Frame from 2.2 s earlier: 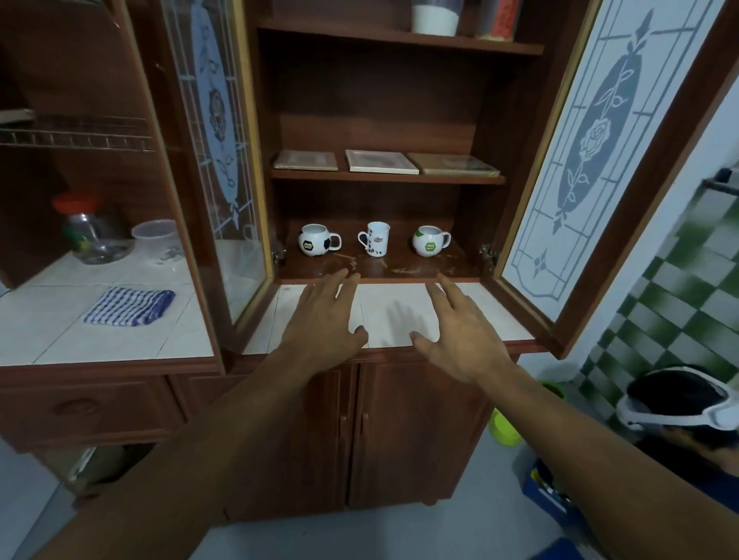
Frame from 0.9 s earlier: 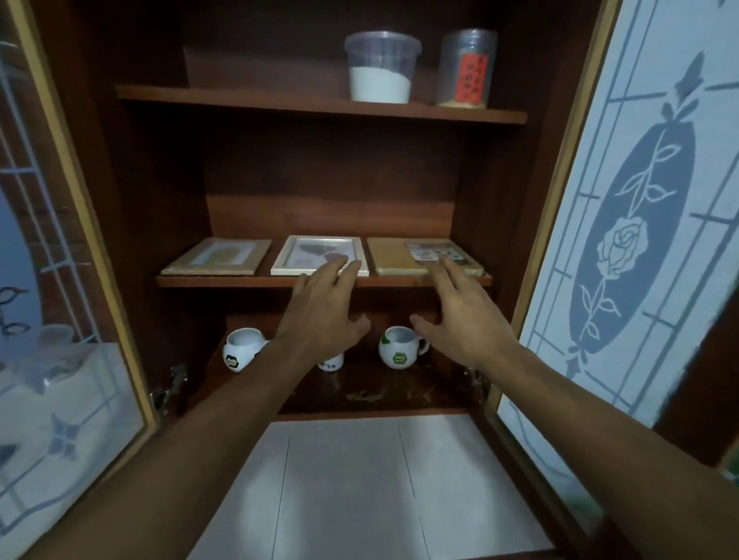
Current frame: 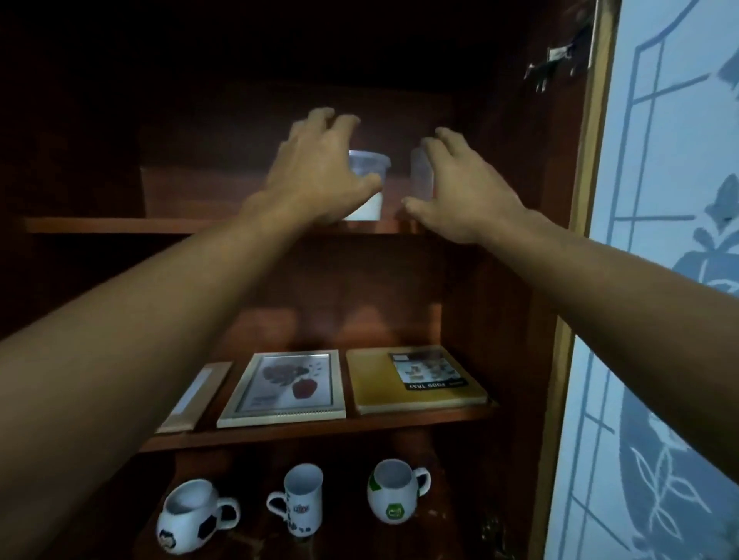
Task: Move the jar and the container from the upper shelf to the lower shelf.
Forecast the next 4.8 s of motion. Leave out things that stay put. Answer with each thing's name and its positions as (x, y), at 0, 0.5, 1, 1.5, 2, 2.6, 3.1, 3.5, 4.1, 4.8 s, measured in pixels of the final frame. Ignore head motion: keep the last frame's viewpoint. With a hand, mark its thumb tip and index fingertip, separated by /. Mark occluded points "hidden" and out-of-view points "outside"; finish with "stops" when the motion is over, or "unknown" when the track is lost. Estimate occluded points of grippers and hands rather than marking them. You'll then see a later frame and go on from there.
clear plastic container of white powder: (367, 187) (367, 187) (351, 189) (352, 187) (353, 188) (351, 188) (347, 170) (353, 156) (324, 145) (296, 223)
clear jar with red label: (421, 176) (421, 176) (436, 180) (440, 178) (441, 178) (441, 176) (440, 164) (451, 159) (458, 143) (487, 249)
left hand: (376, 173)/(353, 115) (373, 157)/(346, 121) (379, 161)/(337, 155) (382, 159)/(335, 169) (379, 159)/(337, 180) (379, 161)/(334, 176) (380, 138)/(328, 158) (380, 124)/(327, 144) (358, 96)/(300, 132) (340, 157)/(278, 188)
right hand: (404, 201)/(426, 135) (406, 170)/(430, 121) (405, 171)/(439, 141) (412, 168)/(454, 158) (410, 165)/(449, 156) (414, 163)/(450, 154) (409, 149)/(446, 142) (414, 141)/(453, 135) (413, 123)/(468, 111) (420, 198)/(495, 170)

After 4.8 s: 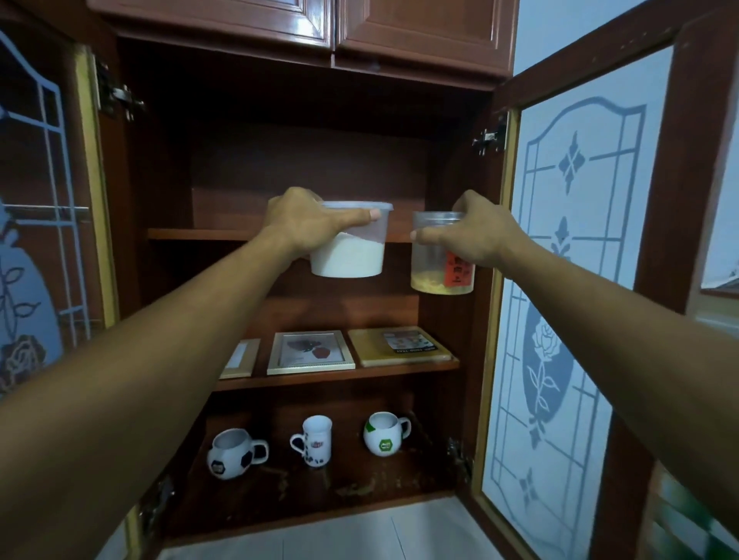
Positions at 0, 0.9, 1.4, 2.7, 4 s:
clear plastic container of white powder: (350, 240) (354, 378) (269, 472) hidden hidden
clear jar with red label: (442, 254) (473, 384) (437, 482) hidden hidden
left hand: (376, 210)/(334, 220) (387, 351)/(317, 310) (299, 460)/(243, 373) unknown
right hand: (412, 228)/(450, 212) (437, 359)/(474, 317) (387, 456)/(446, 380) unknown

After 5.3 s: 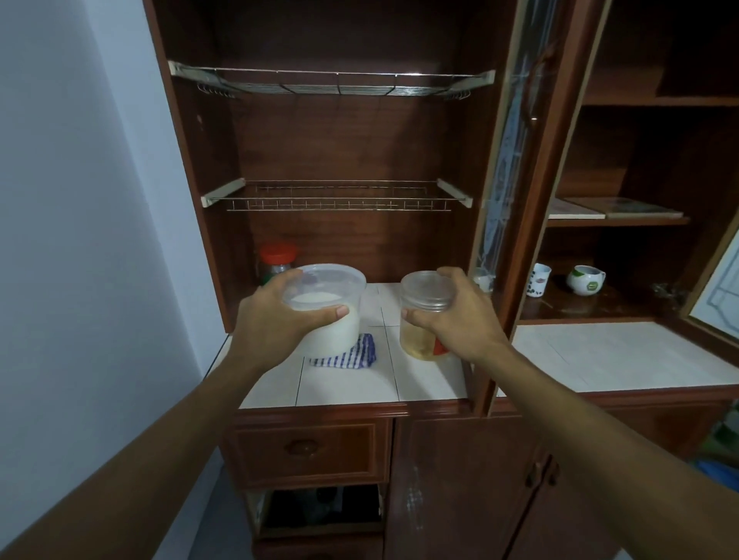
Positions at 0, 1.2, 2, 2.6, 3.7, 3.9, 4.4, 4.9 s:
clear plastic container of white powder: (327, 309) (344, 276) (365, 268) (380, 278) (382, 284) stops
clear jar with red label: (426, 315) (408, 278) (413, 280) (420, 286) stops
left hand: (341, 305)/(307, 271) (353, 272)/(335, 250) (373, 270)/(359, 250) (392, 282)/(376, 263) (394, 294)/(371, 273) (394, 297)/(368, 273) (389, 301)/(366, 277) (363, 309)/(355, 284)
right hand: (403, 309)/(441, 265) (391, 270)/(422, 250) (396, 272)/(427, 257) (406, 283)/(433, 272) (403, 289)/(431, 278) (400, 289)/(432, 273) (401, 290)/(430, 273) (371, 306)/(393, 275)

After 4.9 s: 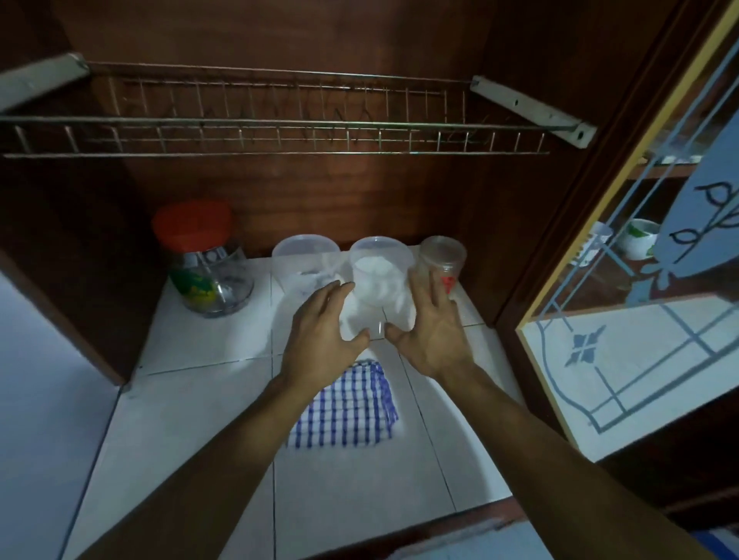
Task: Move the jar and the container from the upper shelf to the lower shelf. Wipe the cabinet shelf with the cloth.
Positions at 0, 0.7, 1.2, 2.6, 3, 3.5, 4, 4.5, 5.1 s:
blue and white checkered cloth: (346, 408) (346, 408) (324, 404) (413, 406) (478, 470) outside outside outside outside
left hand: (368, 330)/(348, 283) (315, 410)/(287, 347) (283, 433)/(267, 376) (329, 440)/(313, 378) (401, 541)/(377, 459) outside outside outside outside
right hand: (381, 324)/(415, 265) (340, 413)/(352, 337) (330, 419)/(357, 377) (419, 416)/(416, 392) (498, 489)/(484, 457) outside outside outside outside

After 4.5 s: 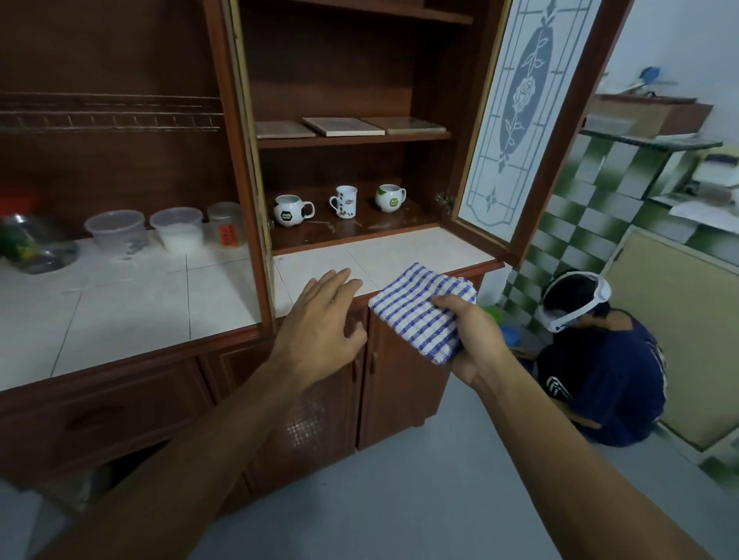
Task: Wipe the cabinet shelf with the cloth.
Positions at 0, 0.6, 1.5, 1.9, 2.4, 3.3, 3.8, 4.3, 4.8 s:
blue and white checkered cloth: (421, 309) (427, 258) (424, 193) (418, 152) (411, 85) outside outside outside outside
left hand: (358, 322)/(356, 276) (369, 271)/(365, 236) (378, 213)/(365, 192) (366, 169)/(356, 143) (362, 96)/(351, 71) outside outside/(340, 2) stops
right hand: (426, 304)/(425, 296) (431, 252)/(429, 250) (426, 186)/(422, 183) (421, 147)/(418, 145) (412, 79)/(406, 79) outside outside (370, 4)/outside outside

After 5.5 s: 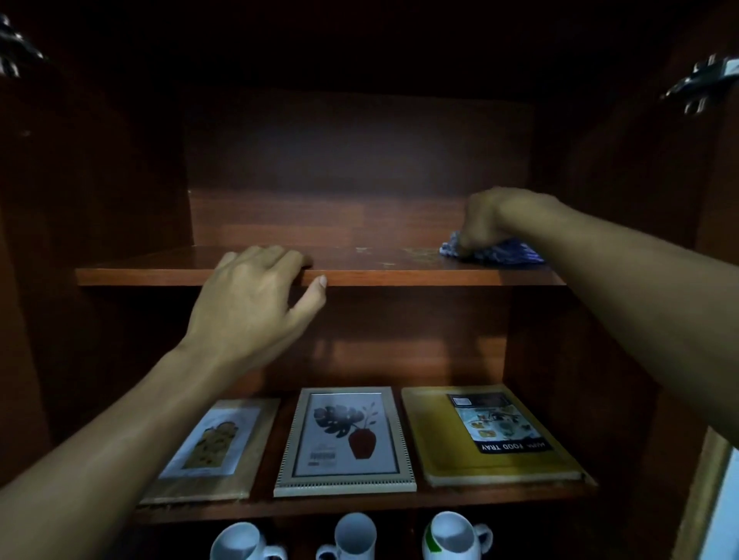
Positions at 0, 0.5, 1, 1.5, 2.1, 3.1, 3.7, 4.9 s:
blue and white checkered cloth: (494, 251) (411, 212) (460, 241) (363, 205) (301, 236) (217, 204) (184, 235) (323, 240)
left hand: (321, 277)/(301, 274) (319, 277)/(301, 273) (321, 277)/(303, 270) (249, 277)/(231, 268) (210, 290)/(194, 267) (202, 311)/(182, 265) (162, 342)/(142, 292) (236, 300)/(199, 246)
right hand: (455, 252)/(475, 243) (410, 190)/(415, 199) (443, 247)/(457, 230) (349, 191)/(349, 187) (286, 241)/(292, 239) (205, 194)/(205, 188) (181, 238)/(156, 237) (313, 234)/(319, 236)

